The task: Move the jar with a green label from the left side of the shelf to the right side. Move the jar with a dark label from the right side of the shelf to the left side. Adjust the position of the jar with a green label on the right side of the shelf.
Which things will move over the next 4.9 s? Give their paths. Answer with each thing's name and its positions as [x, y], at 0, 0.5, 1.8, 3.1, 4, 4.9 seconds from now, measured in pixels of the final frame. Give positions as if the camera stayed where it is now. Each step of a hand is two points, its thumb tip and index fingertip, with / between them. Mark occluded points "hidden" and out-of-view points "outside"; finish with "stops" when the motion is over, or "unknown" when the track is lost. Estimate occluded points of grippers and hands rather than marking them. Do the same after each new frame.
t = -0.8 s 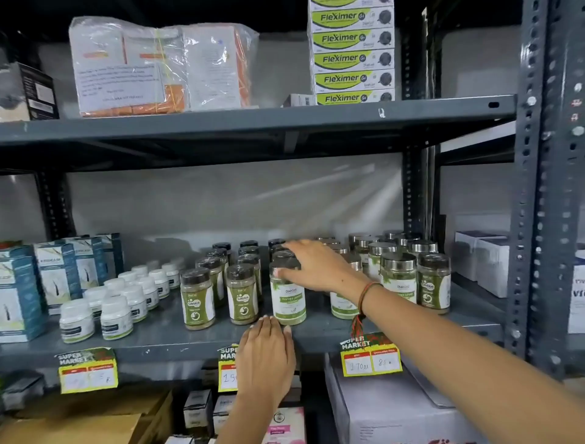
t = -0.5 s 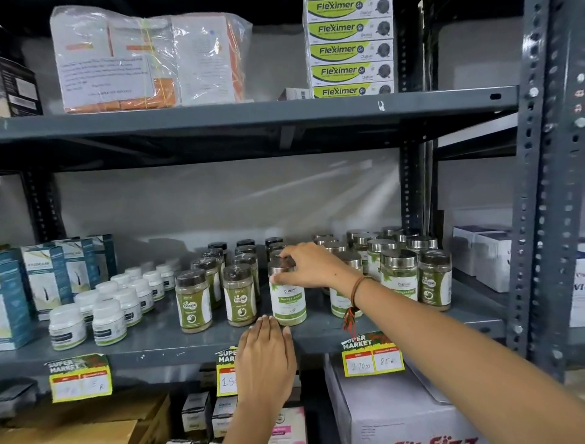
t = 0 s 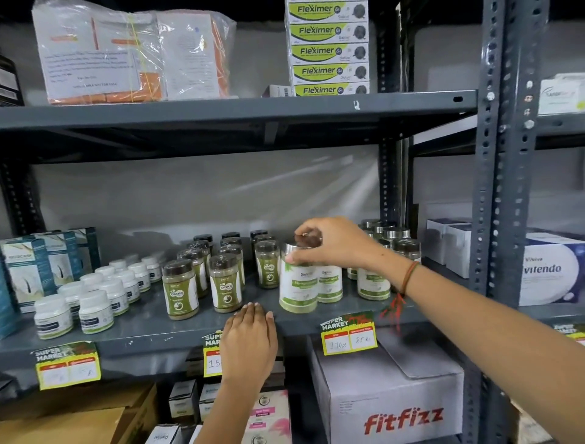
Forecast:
silver-lidded jar with white and green label: [299, 279] [430, 276] [440, 265] stops
dark-lidded jar with dark olive label: [408, 256] [408, 256] [408, 263] [278, 272] [274, 279] [274, 279]
right hand: [285, 257]/[296, 242] [403, 258]/[415, 243] [399, 260]/[394, 232] [278, 270]/[263, 247] [298, 231]/[299, 215] [416, 254]/[427, 242]

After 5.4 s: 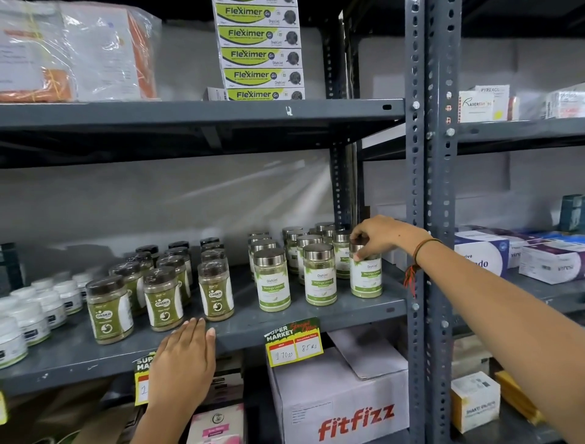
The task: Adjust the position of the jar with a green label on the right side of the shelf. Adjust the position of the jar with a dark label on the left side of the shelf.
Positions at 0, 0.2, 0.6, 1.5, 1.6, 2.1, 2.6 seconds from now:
right hand: [354, 259]/[353, 240] [353, 258]/[352, 239] [300, 262]/[310, 244] [236, 246]/[244, 225] [214, 262]/[220, 237] [203, 291]/[205, 261] [202, 289]/[204, 253]

